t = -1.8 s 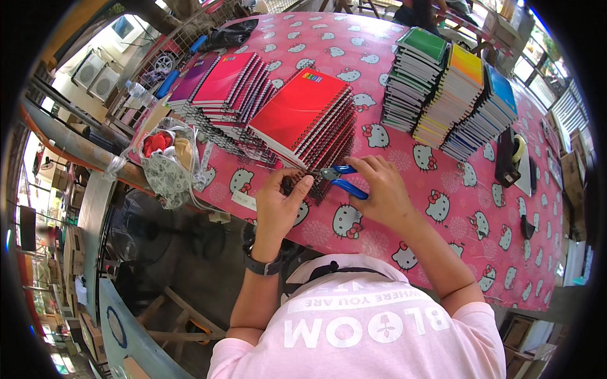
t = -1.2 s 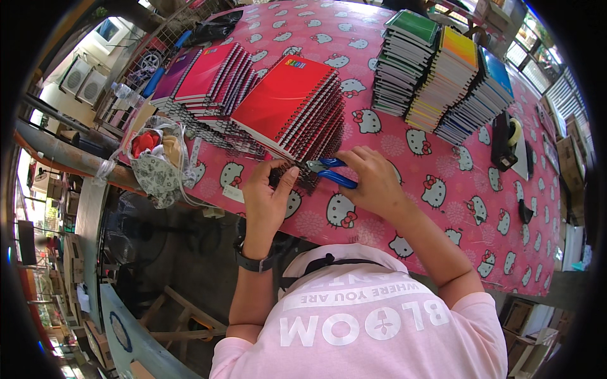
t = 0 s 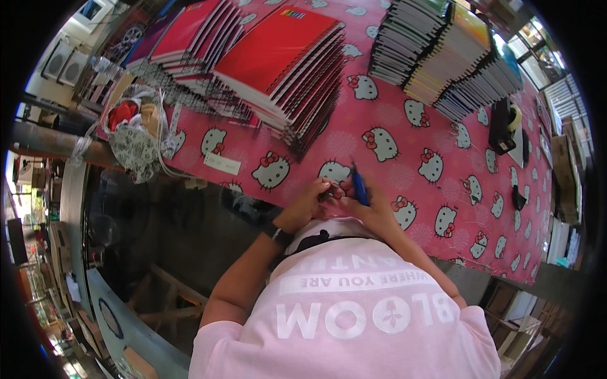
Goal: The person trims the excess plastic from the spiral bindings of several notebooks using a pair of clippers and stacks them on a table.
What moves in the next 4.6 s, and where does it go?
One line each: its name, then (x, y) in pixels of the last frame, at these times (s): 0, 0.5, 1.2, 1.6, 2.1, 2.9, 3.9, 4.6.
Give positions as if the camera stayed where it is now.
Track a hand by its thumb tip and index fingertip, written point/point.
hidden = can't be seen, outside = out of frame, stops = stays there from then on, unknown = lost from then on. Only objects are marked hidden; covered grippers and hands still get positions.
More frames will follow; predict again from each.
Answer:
blue-handled clippers: (358, 184) (366, 172) (334, 140) (325, 137) (327, 138) (334, 139) (336, 145) (330, 146)
bunch of black spiral offcuts: (329, 194) (223, 206) hidden hidden hidden hidden hidden hidden
left hand: (330, 187)/(340, 191) (214, 199)/(224, 194) (264, 149)/(254, 138) (296, 138)/(283, 130) (293, 142)/(281, 133) (297, 143)/(286, 139) stops
right hand: (344, 201)/(347, 184) (353, 191)/(354, 172) (341, 159)/(344, 130) (342, 158)/(336, 125) (344, 156)/(338, 126) (348, 151)/(344, 127) (349, 156)/(345, 132) (342, 157)/(339, 135)

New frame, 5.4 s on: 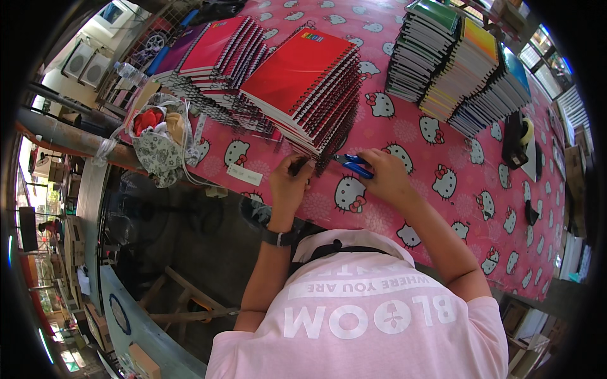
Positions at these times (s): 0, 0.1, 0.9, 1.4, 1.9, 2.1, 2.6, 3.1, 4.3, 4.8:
bunch of black spiral offcuts: (298, 166) (297, 166) (299, 165) (302, 167) (307, 166) (308, 167) (309, 167) (314, 166) stops
left hand: (314, 163)/(309, 160) (314, 163)/(310, 160) (314, 165)/(307, 163) (315, 165)/(309, 162) (322, 166)/(313, 162) (321, 165)/(313, 162) (321, 166)/(315, 162) (325, 165)/(317, 160) (326, 167)/(319, 167) (327, 170)/(319, 166)

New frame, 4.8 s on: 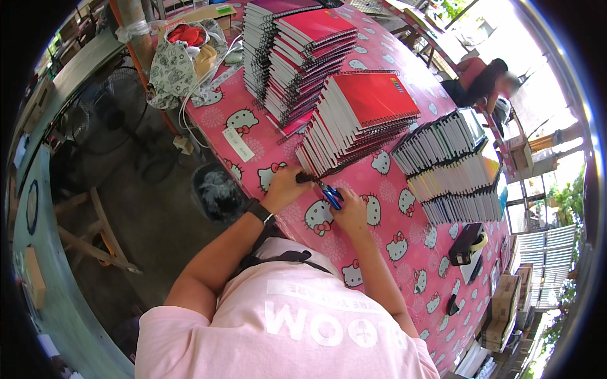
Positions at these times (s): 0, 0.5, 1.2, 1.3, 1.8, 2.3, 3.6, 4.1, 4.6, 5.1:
blue-handled clippers: (329, 193) (332, 194) (331, 194) (326, 193) (328, 192) (328, 192) (329, 192) (339, 197) (367, 214) (357, 183)
bunch of black spiral offcuts: (303, 177) (301, 178) (299, 177) (299, 177) (300, 178) (300, 177) (303, 177) (261, 162) hidden hidden
left hand: (312, 185)/(306, 178) (311, 186)/(302, 177) (308, 185)/(301, 179) (309, 185)/(302, 179) (309, 185)/(305, 179) (310, 185)/(305, 178) (306, 184)/(302, 178) (268, 164)/(260, 155) (187, 139)/(166, 131) (382, 128)/(388, 64)
right hand: (334, 205)/(337, 190) (335, 204)/(340, 188) (335, 207)/(339, 188) (332, 205)/(335, 186) (333, 203)/(335, 188) (332, 204)/(335, 185) (338, 201)/(340, 186) (340, 208)/(344, 197) (365, 216)/(363, 204) (347, 201)/(369, 167)

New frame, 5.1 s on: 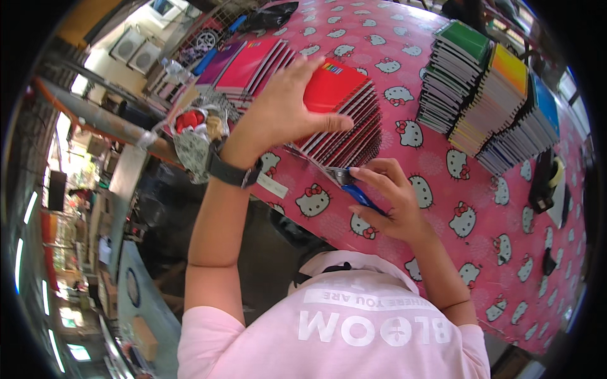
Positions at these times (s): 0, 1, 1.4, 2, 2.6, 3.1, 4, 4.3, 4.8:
blue-handled clippers: (355, 189) (338, 181) (345, 180) (346, 183) (347, 182) (352, 182) (358, 196) (351, 188) (351, 192)
right hand: (356, 209)/(355, 169) (340, 197)/(340, 167) (350, 199)/(351, 162) (351, 201)/(350, 169) (351, 199)/(352, 169) (357, 197)/(357, 169) (360, 202)/(345, 194) (355, 198)/(354, 175) (357, 204)/(355, 180)

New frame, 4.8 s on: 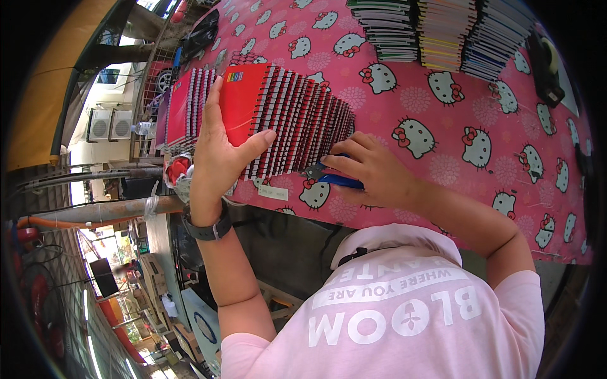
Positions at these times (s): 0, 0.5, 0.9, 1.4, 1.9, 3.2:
right hand: (345, 184)/(328, 164) (341, 196)/(328, 182) (348, 187)/(333, 161) (345, 192)/(337, 171) (343, 191)/(332, 166) (339, 196)/(334, 168)

